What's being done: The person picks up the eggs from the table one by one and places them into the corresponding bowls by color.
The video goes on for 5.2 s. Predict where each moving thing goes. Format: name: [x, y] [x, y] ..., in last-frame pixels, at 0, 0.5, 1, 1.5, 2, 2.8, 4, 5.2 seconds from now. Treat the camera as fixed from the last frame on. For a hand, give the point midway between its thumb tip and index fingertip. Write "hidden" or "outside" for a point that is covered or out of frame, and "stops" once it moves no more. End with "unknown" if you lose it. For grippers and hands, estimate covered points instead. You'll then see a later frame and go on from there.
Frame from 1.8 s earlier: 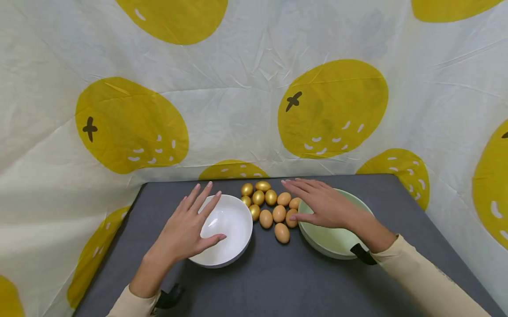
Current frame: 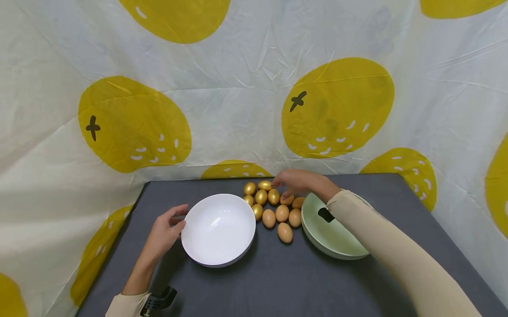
golden egg: [274, 196] [274, 196] [274, 196] [274, 200] [274, 199] [271, 186] [261, 187] [244, 201]
right hand: [281, 194] [279, 196] [279, 200] [279, 204] [279, 202] [273, 189] [264, 192] [247, 207]

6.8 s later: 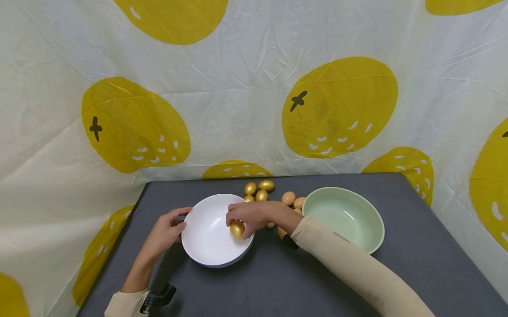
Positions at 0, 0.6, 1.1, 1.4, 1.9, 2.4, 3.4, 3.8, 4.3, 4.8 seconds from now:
golden egg: [237, 229] [235, 237] [229, 240] stops
right hand: [240, 233] [239, 239] [238, 233] [238, 227] [243, 218] [248, 205] [263, 190] [267, 188] [271, 188] [274, 189]

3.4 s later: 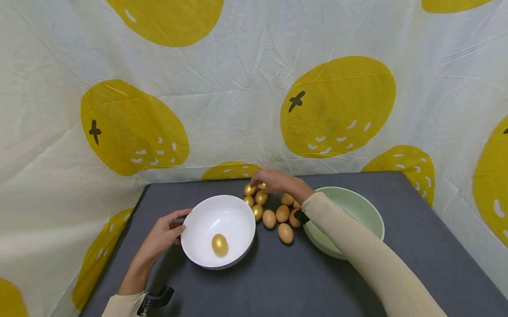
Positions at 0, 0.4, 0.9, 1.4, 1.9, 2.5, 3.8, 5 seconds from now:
golden egg: [263, 186] [263, 186] [266, 186] [270, 189] [271, 191] [271, 186] [264, 185] [251, 206]
right hand: [262, 190] [266, 188] [270, 188] [273, 190] [273, 193] [274, 188] [267, 185] [252, 208]

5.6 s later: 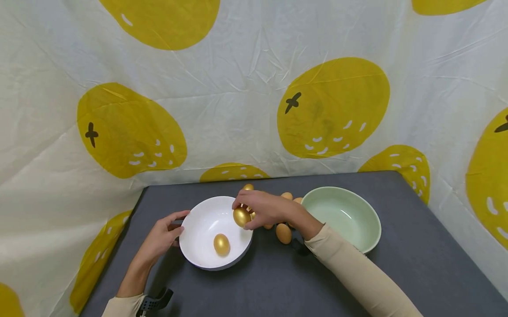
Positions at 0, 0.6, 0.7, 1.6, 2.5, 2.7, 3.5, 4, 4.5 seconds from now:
golden egg: [242, 217] [239, 223] [237, 223] [231, 233] [229, 241] [229, 246] stops
right hand: [244, 220] [241, 226] [240, 226] [236, 236] [234, 240] [232, 236] [240, 217] [245, 206] [251, 202]

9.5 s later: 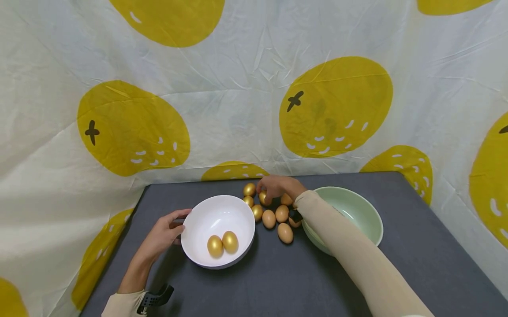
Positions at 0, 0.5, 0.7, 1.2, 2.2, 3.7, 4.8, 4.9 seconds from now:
golden egg: [264, 198] [263, 195] [263, 193] [260, 191] [258, 194] [244, 210] [235, 221] [234, 222]
right hand: [266, 199] [265, 195] [263, 194] [261, 191] [259, 194] [247, 211] [238, 222] [237, 223]

